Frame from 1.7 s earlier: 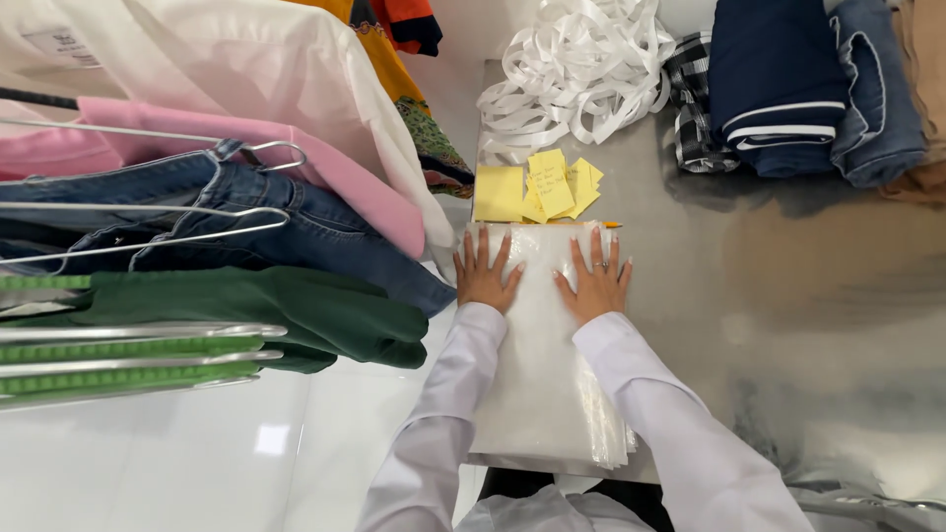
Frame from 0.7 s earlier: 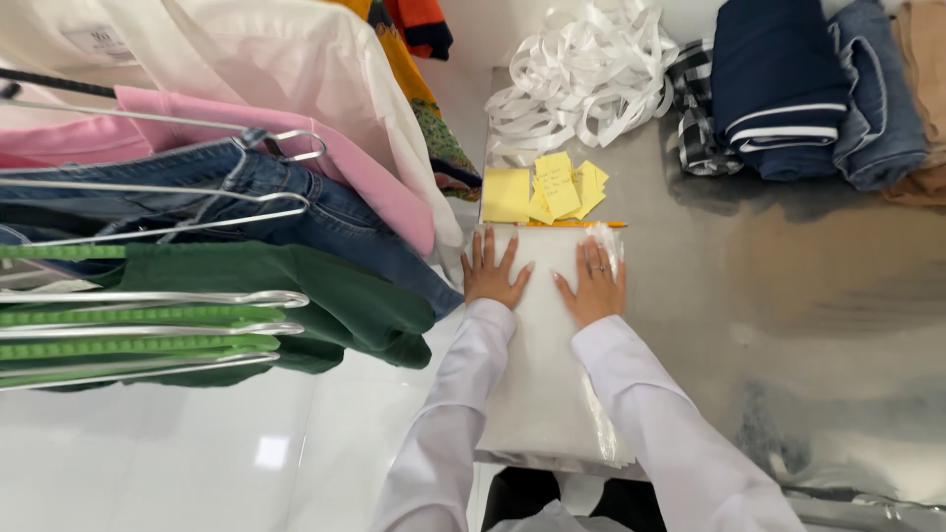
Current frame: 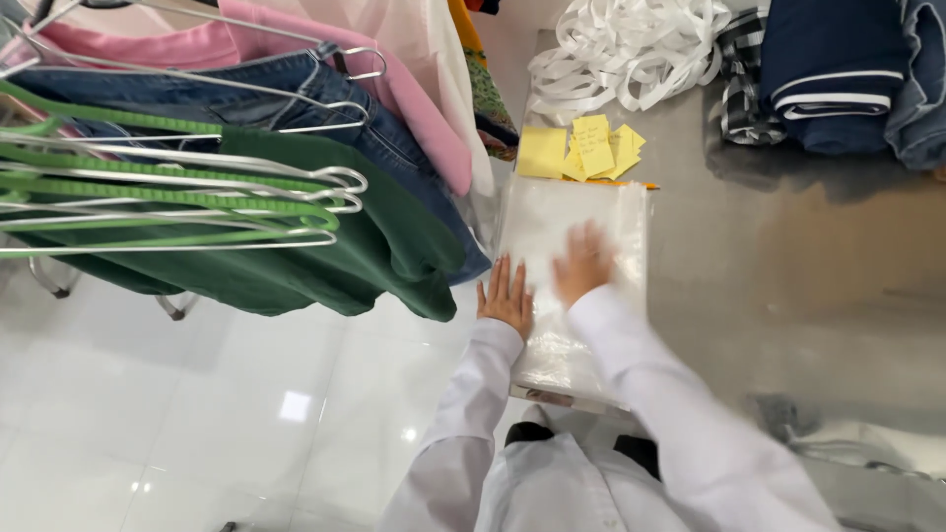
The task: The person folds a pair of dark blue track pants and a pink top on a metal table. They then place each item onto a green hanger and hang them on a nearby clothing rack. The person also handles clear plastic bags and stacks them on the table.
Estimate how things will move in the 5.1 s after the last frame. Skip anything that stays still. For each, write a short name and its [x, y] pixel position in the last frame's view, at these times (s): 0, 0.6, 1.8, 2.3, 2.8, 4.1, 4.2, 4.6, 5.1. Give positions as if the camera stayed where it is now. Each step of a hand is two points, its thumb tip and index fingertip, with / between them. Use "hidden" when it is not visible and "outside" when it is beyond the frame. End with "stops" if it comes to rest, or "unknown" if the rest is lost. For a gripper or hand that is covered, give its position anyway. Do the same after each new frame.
left hand: [530, 292]/[523, 263] [520, 295]/[518, 266] [522, 330]/[519, 314] [654, 336]/[654, 329] [805, 336]/[804, 333] [813, 253]/[818, 260] [819, 233]/[826, 239] [859, 118]/[805, 152] [815, 85]/[775, 117]
right hand: [552, 259]/[573, 227] [577, 354]/[592, 315] [674, 342]/[670, 327] [920, 376]/[908, 365] outside outside outside outside outside

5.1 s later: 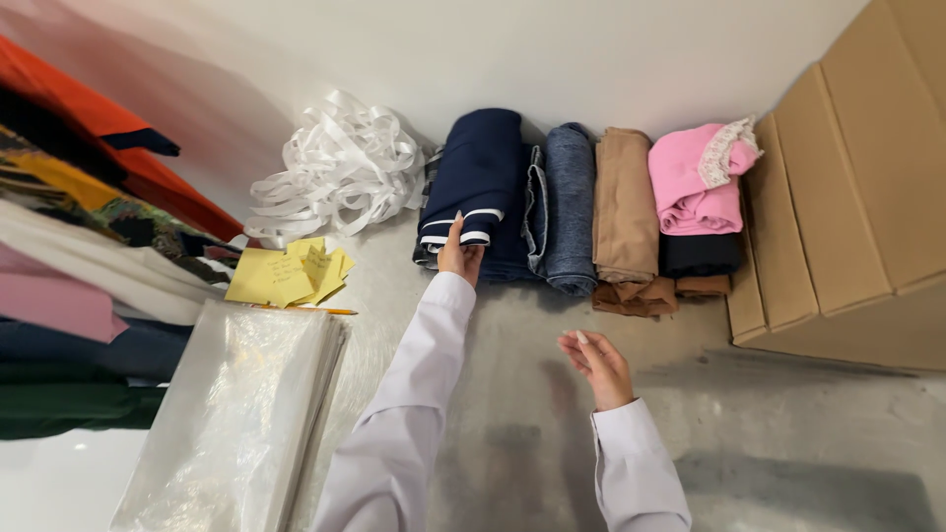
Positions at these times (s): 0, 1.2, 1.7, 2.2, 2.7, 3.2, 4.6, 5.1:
navy track pants with white stripes: [476, 177] outside outside outside outside outside outside outside
left hand: [462, 215]/[460, 233] outside outside outside outside outside outside outside
right hand: [581, 336]/[572, 330] outside outside outside outside outside outside outside

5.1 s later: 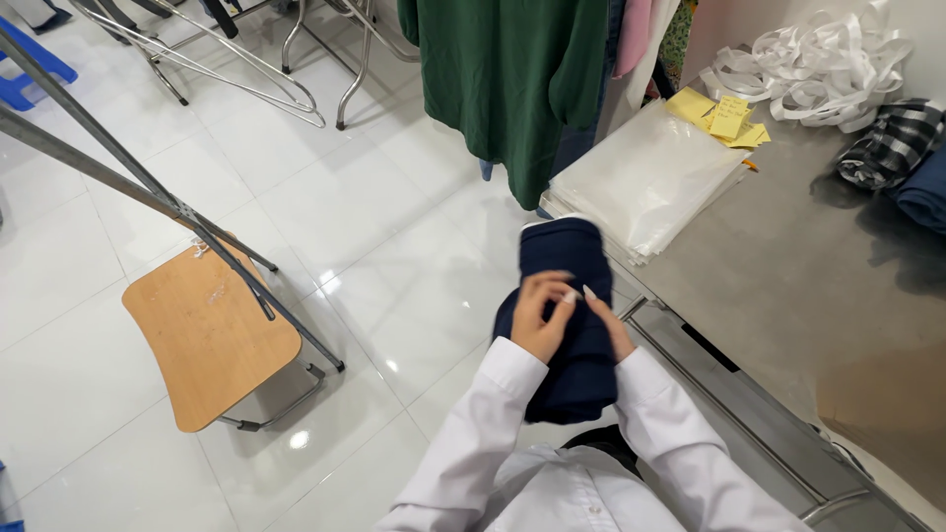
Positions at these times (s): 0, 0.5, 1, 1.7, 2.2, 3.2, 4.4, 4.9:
navy track pants with white stripes: [565, 325] [569, 321] [580, 320] [576, 314] [568, 323] [577, 319] [582, 333] [530, 345]
left hand: [571, 294]/[572, 291] [565, 302]/[554, 297] [577, 320]/[542, 306] [569, 312]/[544, 296] [564, 301]/[559, 291] [549, 298]/[566, 305] [568, 316]/[535, 282] [538, 268]/[507, 275]
right hand: [589, 296]/[578, 291] [588, 285]/[587, 293] [616, 293]/[588, 293] [597, 306]/[585, 293] [597, 309]/[586, 286] [594, 312]/[583, 305] [604, 331]/[601, 285] [581, 300]/[605, 255]

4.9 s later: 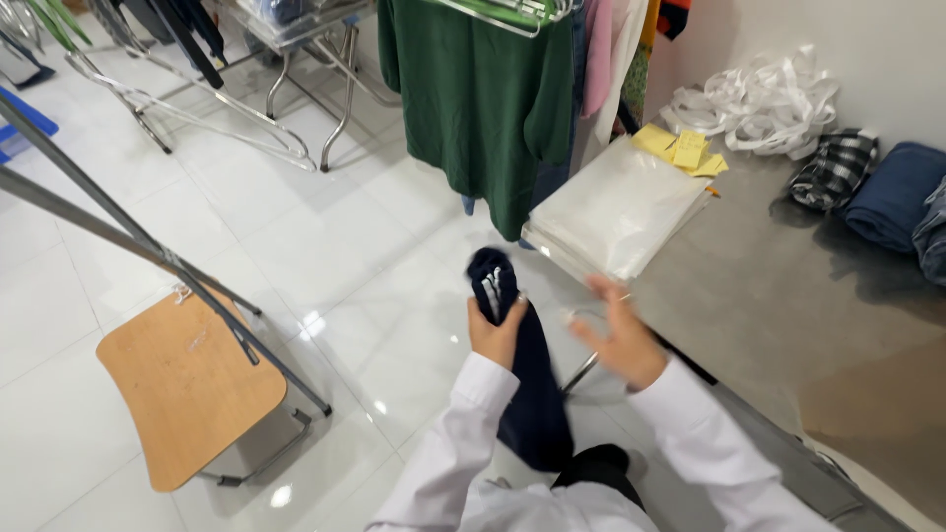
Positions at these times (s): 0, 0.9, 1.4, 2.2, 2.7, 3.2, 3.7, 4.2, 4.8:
navy track pants with white stripes: [525, 369] [516, 290] [448, 184] [451, 134] [449, 137] [442, 140] [430, 146] [447, 151] [443, 161]
green plastic hanger: hidden hidden outside outside outside outside [553, 14] [561, 32] [555, 97]
left hand: [528, 293]/[498, 302] [430, 207]/[419, 221] [443, 112]/[432, 119] [443, 84]/[434, 97] [442, 79]/[432, 95] [430, 77]/[423, 91] [413, 76]/[408, 89] [432, 87]/[424, 103] [445, 104]/[434, 115]
right hand: [571, 321]/[590, 278] [629, 225]/[624, 214] [547, 112]/[543, 92] [521, 17]/outside [519, 9]/outside outside [575, 92]/[571, 76] [581, 124]/[584, 107] [585, 100]/[563, 99]

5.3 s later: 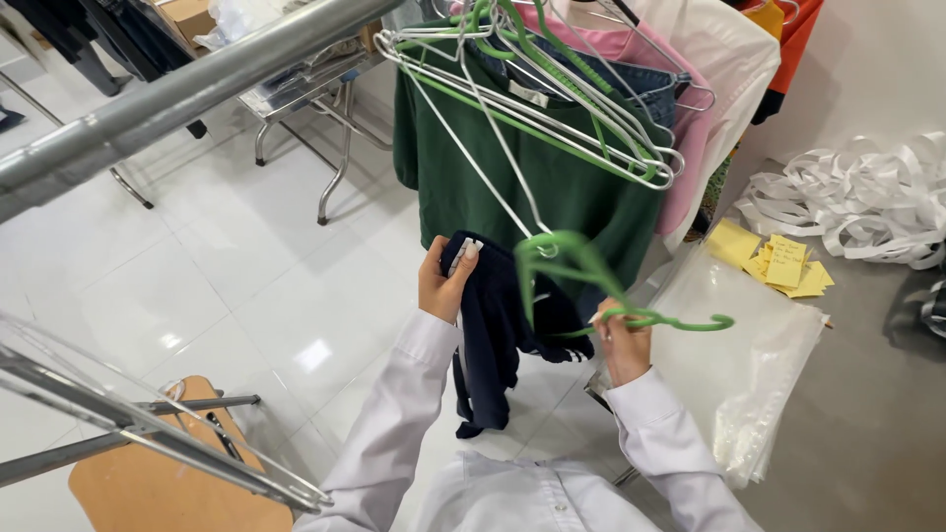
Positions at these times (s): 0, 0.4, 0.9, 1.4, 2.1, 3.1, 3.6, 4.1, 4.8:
navy track pants with white stripes: [503, 318] [477, 339] [465, 361] [499, 349] [483, 362] [484, 405] [613, 417] [661, 390] [651, 375]
green plastic hanger: [591, 288] [555, 289] [521, 303] [532, 284] [510, 292] [532, 317] [640, 298] [653, 272] [647, 262]
bunch of white and green hangers: [525, 103] [525, 103] [525, 103] [525, 103] [525, 103] [525, 103] [525, 103] [525, 106] [499, 138]
left hand: [474, 246]/[466, 255] [402, 254]/[390, 253] [388, 287]/[370, 280] [435, 287]/[423, 273] [414, 284]/[413, 278] [459, 289]/[460, 283] [517, 209]/[538, 204] [558, 151]/[578, 163] [515, 155]/[520, 159]
right hand: [612, 298]/[599, 322] [576, 304]/[584, 320] [527, 309]/[538, 327] [534, 297]/[551, 303] [510, 304]/[522, 307] [556, 369]/[567, 376] [702, 342]/[700, 364] [720, 308]/[721, 322] [718, 297]/[719, 309]

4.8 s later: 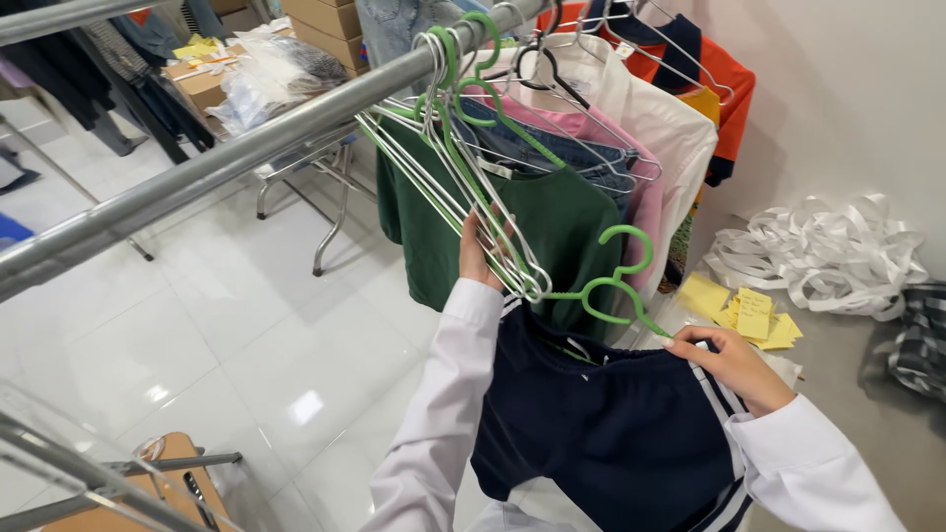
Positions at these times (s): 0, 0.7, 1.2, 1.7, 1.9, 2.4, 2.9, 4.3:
navy track pants with white stripes: [609, 421] [544, 453] [432, 516] outside outside outside [368, 485] [481, 244]
green plastic hanger: [609, 309] [496, 343] [387, 417] [290, 474] [283, 483] [295, 474] [360, 346] [444, 121]
bunch of white and green hangers: [461, 195] [366, 284] [204, 418] [99, 499] [78, 513] outside outside hidden
left hand: [480, 210]/[486, 213] [385, 305]/[406, 292] [256, 455]/[258, 417] [121, 510]/[150, 494] [109, 519]/[117, 528] [112, 523]/[129, 507] [189, 423]/[231, 391] [493, 151]/[459, 144]
right hand: [668, 343]/[670, 354] [554, 369]/[568, 390] [449, 446]/[469, 469] [364, 493]/[386, 518] [363, 506]/[377, 529] [370, 503]/[390, 523] [414, 397]/[419, 392] [546, 157]/[542, 134]

